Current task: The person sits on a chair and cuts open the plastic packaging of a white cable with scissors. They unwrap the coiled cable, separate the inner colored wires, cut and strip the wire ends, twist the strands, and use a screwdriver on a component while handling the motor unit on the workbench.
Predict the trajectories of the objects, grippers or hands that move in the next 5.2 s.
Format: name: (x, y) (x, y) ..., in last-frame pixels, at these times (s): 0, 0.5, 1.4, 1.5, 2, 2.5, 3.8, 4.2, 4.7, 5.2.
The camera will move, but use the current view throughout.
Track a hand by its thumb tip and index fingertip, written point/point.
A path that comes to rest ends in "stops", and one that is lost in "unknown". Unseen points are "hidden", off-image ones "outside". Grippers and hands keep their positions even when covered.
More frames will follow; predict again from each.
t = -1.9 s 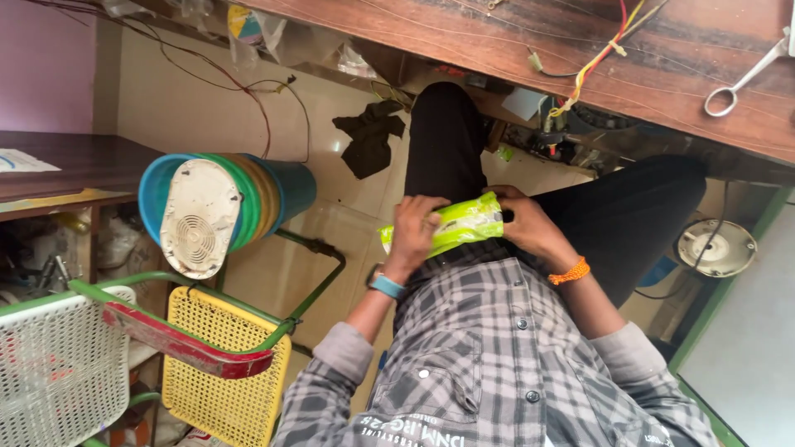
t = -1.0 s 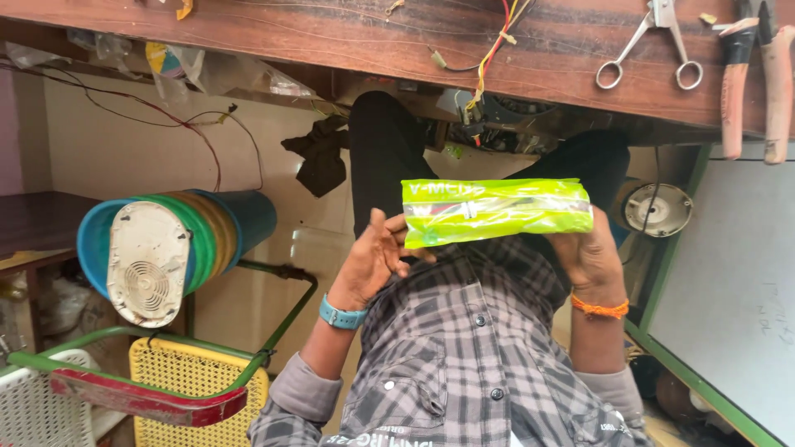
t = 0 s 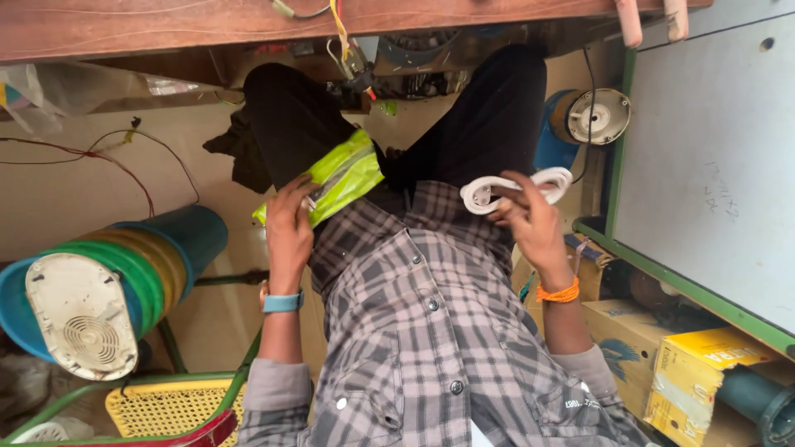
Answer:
lime green plastic cable packet: (325, 185) (330, 202) (434, 158) (470, 156) (410, 106) (420, 95) (364, 97) (356, 159) (346, 204) (319, 189)
coiled white power cable: (515, 190) (514, 189) (516, 200) (504, 204) (377, 158) (388, 159) (335, 151) (335, 176) (412, 166) (342, 162)
left hand: (308, 203)/(309, 182) (328, 188)/(320, 162) (409, 180)/(416, 165) (445, 207)/(450, 167) (344, 150)/(400, 120) (350, 148)/(407, 113) (289, 135)/(328, 107) (287, 145)/(332, 123) (316, 166)/(344, 188) (295, 152)/(315, 176)
right hand: (499, 201)/(505, 179) (612, 183)/(609, 173) (551, 190)/(559, 171) (540, 191)/(549, 167) (434, 171)/(435, 157) (420, 185)/(427, 172) (454, 173)/(449, 157) (417, 169)/(402, 140) (472, 84)/(469, 74) (446, 93)/(455, 80)

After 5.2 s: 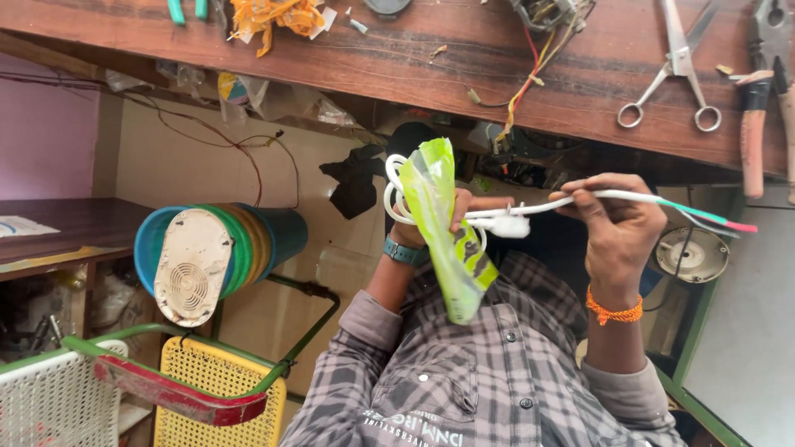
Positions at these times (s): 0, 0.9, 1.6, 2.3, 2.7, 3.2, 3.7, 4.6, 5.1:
lime green plastic cable packet: (445, 232) (534, 221) (551, 218) (567, 205) (528, 206) (545, 204) (559, 231) (552, 212) (542, 224)
coiled white power cable: (470, 217) (474, 222) (491, 227) (485, 225) (463, 226) (460, 218) (492, 222) (498, 223) (518, 231)
left hand: (441, 199)/(442, 222) (464, 191)/(498, 216) (490, 208)/(514, 208) (488, 229)/(504, 201) (451, 202)/(470, 207) (460, 244)/(496, 200) (512, 256)/(519, 223) (525, 263)/(513, 219) (511, 247)/(523, 218)
right hand: (577, 189)/(588, 182) (638, 151)/(640, 148) (573, 258)/(561, 242) (500, 251)/(500, 215) (520, 259)/(524, 229) (530, 245)/(507, 232) (559, 216)/(557, 206) (516, 230)/(526, 218) (548, 221)/(548, 214)

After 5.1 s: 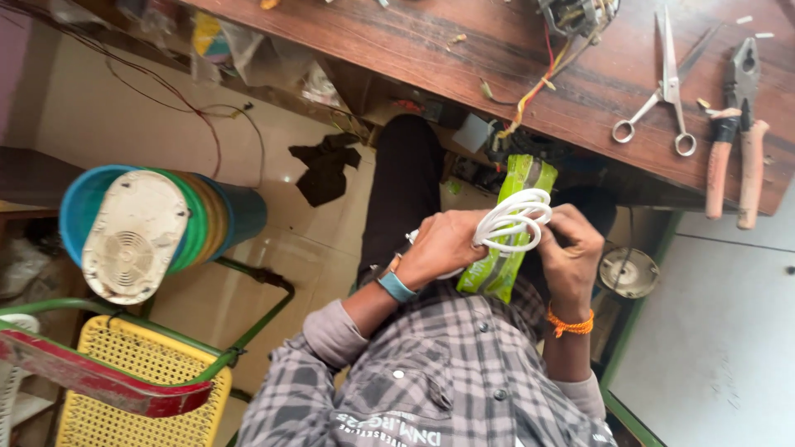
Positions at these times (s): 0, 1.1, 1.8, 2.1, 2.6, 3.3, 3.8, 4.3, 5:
lime green plastic cable packet: (508, 231) (615, 214) stops
coiled white power cable: (499, 230) (491, 232) (532, 306) (505, 276) (536, 288) (511, 319) (540, 351) (528, 323) (528, 313)
left hand: (490, 245)/(504, 218) (494, 257)/(520, 235) (528, 313)/(532, 303) (530, 264)/(533, 264) (514, 262)/(537, 217) (535, 287)/(543, 289) (548, 359)/(583, 329) (545, 280)/(550, 277) (513, 324)/(542, 298)
right hand: (530, 223)/(530, 216) (536, 216)/(523, 210) (621, 394)/(652, 361) (528, 298)/(551, 269) (557, 327)/(555, 312) (517, 332)/(535, 338) (556, 349)/(561, 342) (556, 370)/(558, 335) (524, 321)/(552, 306)

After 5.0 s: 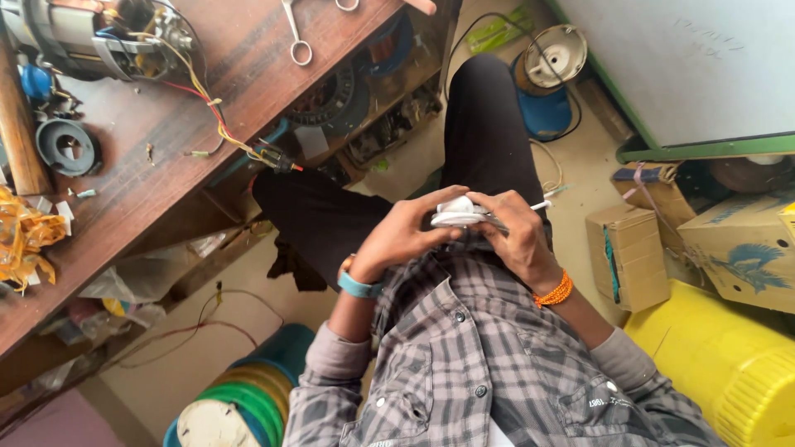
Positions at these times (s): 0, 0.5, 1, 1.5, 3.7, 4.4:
lime green plastic cable packet: (497, 31) (497, 31) (497, 31) (497, 31) (507, 2) (428, 157)
coiled white power cable: (465, 214) (435, 210) (447, 218) (441, 253) hidden (470, 203)
left hand: (461, 236)/(463, 189) (419, 191)/(420, 199) (437, 208)/(443, 204) (415, 233)/(417, 239) (384, 211)/(378, 209) (456, 212)/(420, 154)
right hand: (470, 221)/(473, 187) (443, 217)/(435, 173) (457, 222)/(452, 193) (511, 27)/(511, 29) outside (480, 181)/(480, 163)

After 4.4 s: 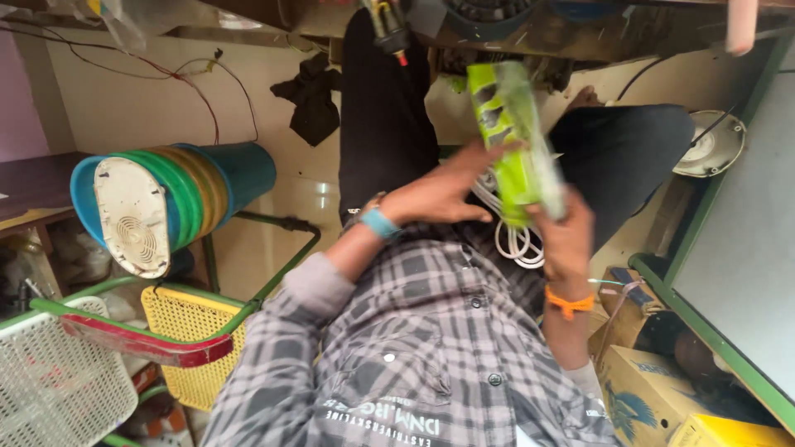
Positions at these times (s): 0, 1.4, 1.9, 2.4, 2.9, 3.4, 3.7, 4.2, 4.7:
lime green plastic cable packet: (513, 139) (388, 61) (382, 69) (367, 86) (336, 90) (364, 118) (357, 116) (358, 114) (346, 65)
coiled white power cable: (512, 228) (558, 206) (460, 202) (431, 194) (410, 185) (454, 179) (462, 176) (434, 186) (422, 179)
left hand: (492, 221)/(518, 145) (406, 108)/(400, 80) (410, 163)/(405, 132) (390, 146)/(388, 135) (378, 154)/(376, 145) (401, 147)/(401, 140) (407, 154)/(398, 137) (397, 144)/(398, 140) (386, 148)/(381, 139)
right hand: (532, 204)/(547, 185) (561, 208)/(590, 150) (466, 191)/(473, 145) (441, 191)/(447, 142) (423, 186)/(424, 145) (461, 148)/(452, 143) (473, 148)/(462, 144) (438, 173)/(442, 141) (430, 172)/(428, 138)

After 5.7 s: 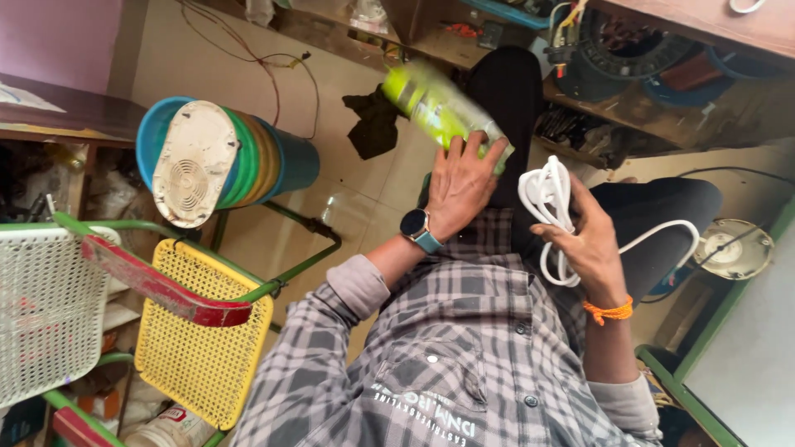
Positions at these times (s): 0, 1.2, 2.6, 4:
lime green plastic cable packet: (445, 114) (438, 121) (407, 128) (376, 60)
coiled white power cable: (554, 219) (514, 194) (545, 232) (473, 129)
left hand: (487, 172)/(500, 140) (482, 165)/(481, 157) (467, 173)/(473, 170) (465, 121)/(496, 110)
right hand: (534, 227)/(559, 174) (500, 199)/(524, 159) (477, 196)/(487, 165) (519, 167)/(501, 160)

